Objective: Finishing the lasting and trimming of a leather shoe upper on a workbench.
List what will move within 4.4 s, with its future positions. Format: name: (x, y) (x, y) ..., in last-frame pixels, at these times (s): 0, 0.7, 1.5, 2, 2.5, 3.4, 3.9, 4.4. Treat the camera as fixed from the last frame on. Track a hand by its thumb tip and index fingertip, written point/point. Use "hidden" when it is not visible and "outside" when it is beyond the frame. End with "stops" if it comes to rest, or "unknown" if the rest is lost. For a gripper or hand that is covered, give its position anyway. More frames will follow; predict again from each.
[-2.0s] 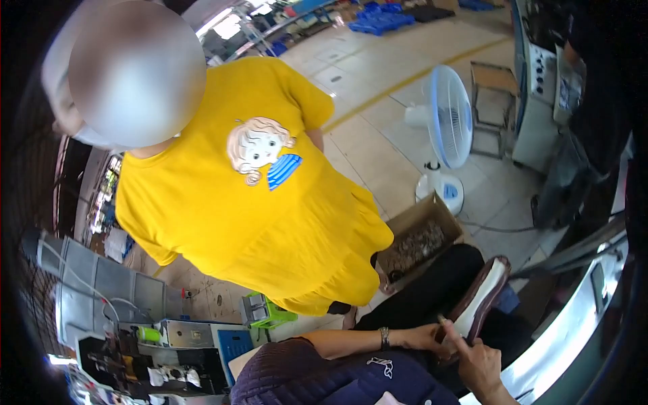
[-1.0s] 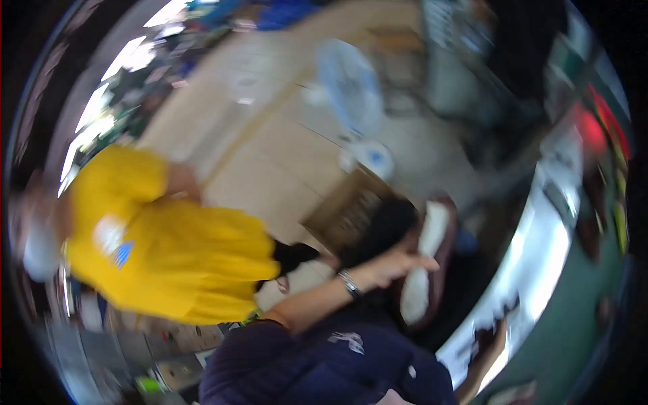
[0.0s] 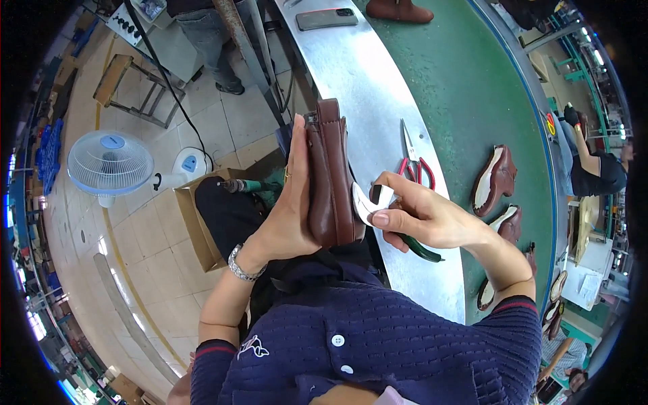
brown leather ankle boot: (331, 177) (330, 161) (306, 149) (298, 145) (378, 146) hidden hidden hidden
brown leather ankle boot: (399, 10) (399, 10) (399, 10) (399, 10) (399, 10) (399, 10) (399, 17) (390, 39)
green-handled lasting pliers: (393, 220) (390, 201) (372, 184) (384, 161) (391, 169) stops
left hand: (350, 238)/(296, 127) (355, 215)/(295, 116) (336, 212)/(276, 104) (326, 206)/(274, 126) (334, 160)/(334, 127) (295, 225)/(284, 213) (274, 231)/(267, 222) (277, 232)/(271, 221)
right hand: (374, 221)/(372, 207) (369, 211)/(387, 179) (344, 178)/(351, 168) (383, 168)/(383, 147) (381, 194)/(393, 152) (424, 42)/(431, 33) outside (425, 19)/(430, 14)

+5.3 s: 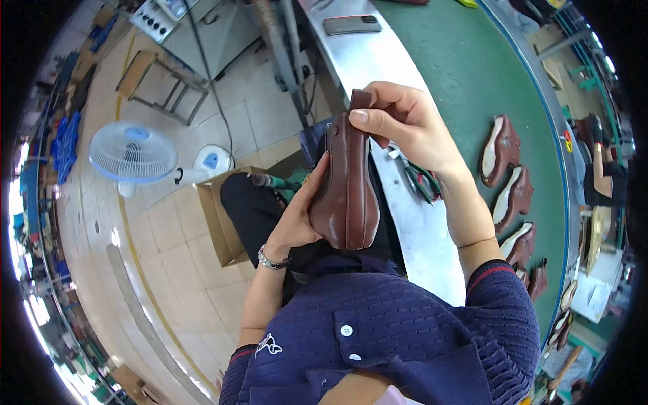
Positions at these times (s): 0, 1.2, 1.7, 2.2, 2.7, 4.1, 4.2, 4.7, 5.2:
brown leather ankle boot: (347, 180) (261, 219) (270, 207) (273, 207) (275, 206) (271, 207) (270, 205) (265, 208) (264, 206)
green-handled lasting pliers: (415, 176) (406, 165) (268, 180) (265, 171) (261, 160) (240, 156) (300, 117) (391, 125) (391, 125)
red-handled scissors: (433, 182) (433, 182) (433, 182) (433, 182) (433, 182) (433, 182) (433, 182) (422, 164) (354, 181)
thin black band: hidden (242, 188) (250, 175) (256, 174) (255, 175) (245, 179) (242, 177) (235, 183) (240, 180)
left hand: (344, 234)/(326, 154) (244, 201)/(252, 191) (231, 177)/(227, 166) (234, 164)/(238, 153) (236, 160)/(240, 151) (232, 179)/(226, 161) (223, 194)/(216, 176) (234, 196)/(219, 180) (228, 188)/(228, 186)
right hand: (352, 115)/(353, 120) (396, 151)/(394, 148) (267, 180)/(263, 160) (267, 178)/(256, 153) (275, 164)/(255, 145) (264, 159)/(234, 134) (308, 135)/(302, 98) (426, 162)/(438, 150) (378, 197)/(372, 189)

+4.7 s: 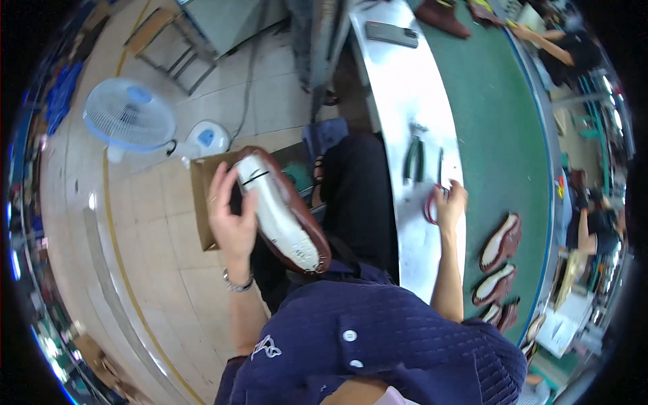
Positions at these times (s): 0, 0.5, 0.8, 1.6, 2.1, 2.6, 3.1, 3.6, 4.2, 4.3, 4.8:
brown leather ankle boot: (282, 211) (284, 209) (286, 209) (283, 209) (283, 209) (285, 203) (307, 163) (350, 179) (353, 173) (350, 172) (326, 156)
green-handled lasting pliers: (415, 152) (415, 152) (415, 152) (415, 152) (415, 152) (415, 152) (415, 152) (415, 152) (415, 152) (415, 147) (411, 174)
red-handled scissors: (437, 192) (401, 206) (314, 219) (406, 209) (437, 233) (444, 235) (445, 235) (448, 237) (446, 246) stops
thin black band: (255, 177) (262, 176) (265, 174) (161, 157) hidden hidden hidden hidden hidden hidden hidden
left hand: (252, 192)/(237, 171) (246, 182)/(245, 179) (250, 181)/(250, 177) (125, 196)/(135, 182) (177, 177)/(160, 169) (215, 110)/(233, 129) (218, 114)/(217, 135) (293, 101)/(287, 99) (314, 147)/(321, 133) (315, 146)/(317, 133) (316, 109)/(303, 117)
right hand: (437, 189)/(451, 180) (407, 225)/(393, 210) (335, 218)/(317, 244) (402, 226)/(416, 215) (425, 244)/(440, 240) (429, 242)/(442, 240) (429, 241)/(442, 238) (429, 235)/(442, 234) (414, 183)/(429, 178) (401, 165)/(419, 156) (405, 173)/(405, 164)

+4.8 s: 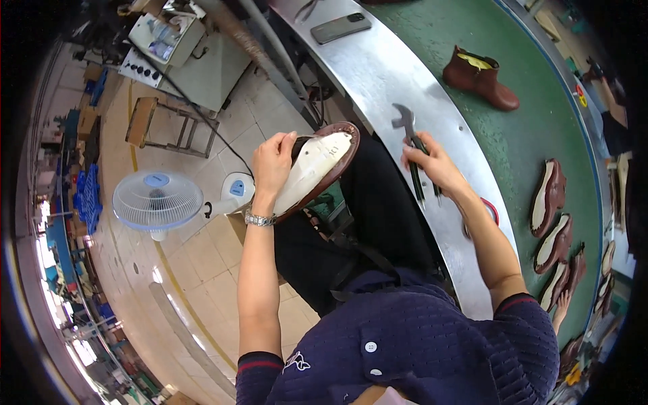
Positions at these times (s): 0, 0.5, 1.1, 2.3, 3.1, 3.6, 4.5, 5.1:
brown leather ankle boot: (314, 170) (311, 178) (312, 178) (302, 178) (316, 172) (308, 176) (310, 165) (297, 168)
green-handled lasting pliers: (413, 150) (352, 171) (338, 155) (328, 126) (337, 201) (313, 141) (295, 167) (285, 180)
left hand: (292, 132)/(287, 143) (331, 202)/(294, 156) (333, 197)/(312, 165) (338, 184)/(311, 151) (298, 175)/(288, 152) (312, 197)/(293, 167) (293, 204)/(272, 174) (289, 210)/(246, 176)
right hand: (403, 153)/(402, 143) (349, 196)/(339, 171) (351, 170)/(323, 140) (342, 159)/(324, 113) (325, 199)/(319, 187) (320, 166)/(299, 122) (303, 182)/(284, 144) (297, 195)/(275, 164)

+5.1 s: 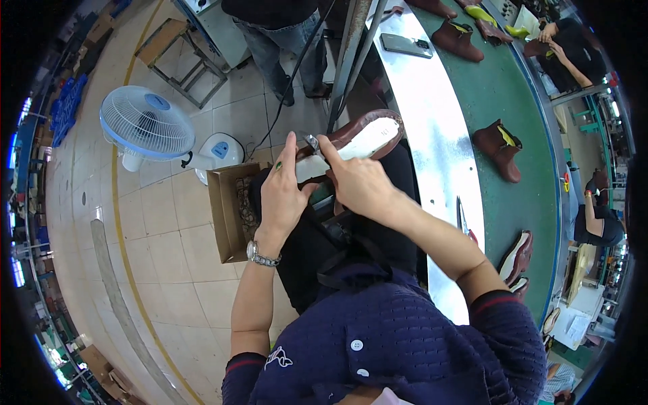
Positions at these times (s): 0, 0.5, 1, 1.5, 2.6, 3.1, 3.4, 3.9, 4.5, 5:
brown leather ankle boot: (342, 150) (328, 207) (310, 217) (311, 215) (316, 218) (315, 219) (315, 219) (317, 214) (317, 219) (314, 219)
green-handled lasting pliers: (324, 157) (368, 190) (321, 231) (324, 239) (300, 191) (304, 199) (339, 222) (335, 234) (306, 230) (311, 243)
left hand: (313, 188)/(290, 135) (330, 233)/(288, 199) (293, 238)/(292, 232) (282, 206)/(299, 190) (307, 205)/(301, 180) (314, 226)/(301, 184) (281, 224)/(305, 201) (301, 228)/(304, 202) (320, 241)/(299, 200) (309, 247)/(289, 221)
right hand: (335, 176)/(326, 137) (377, 207)/(367, 174) (343, 244)/(309, 215) (345, 251)/(313, 225) (319, 196)/(287, 169) (326, 215)/(292, 188) (360, 229)/(318, 214) (369, 219)/(319, 239) (333, 239)/(286, 222) (342, 247)/(298, 231)

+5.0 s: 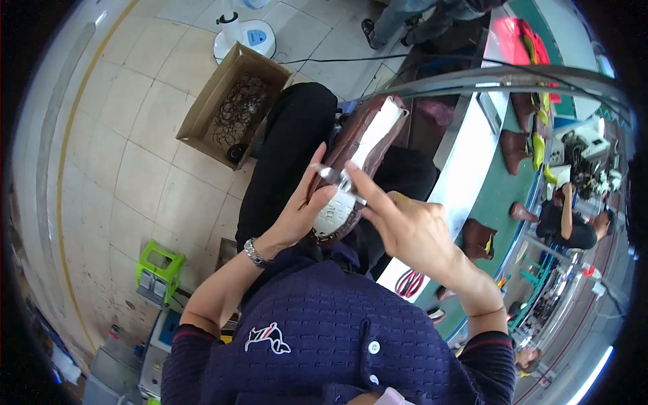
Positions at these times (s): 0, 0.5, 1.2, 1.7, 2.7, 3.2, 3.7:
brown leather ankle boot: (354, 168) (344, 159) (339, 166) (342, 173) (369, 213) (372, 218) (378, 203)
green-handled lasting pliers: (351, 190) (350, 224) (443, 237) (446, 162) (395, 260) (391, 252) (410, 250)
left hand: (332, 190)/(322, 149) (322, 237)/(326, 229) (348, 151)/(347, 148) (350, 157)/(349, 149) (388, 198)/(375, 174) (393, 201)/(380, 194) (399, 179)/(389, 175)
right hand: (373, 216)/(355, 170) (356, 238)/(334, 200) (418, 242)/(422, 222) (390, 158)/(402, 109) (385, 247)/(366, 268) (379, 255)/(393, 279) (394, 228)/(384, 264)

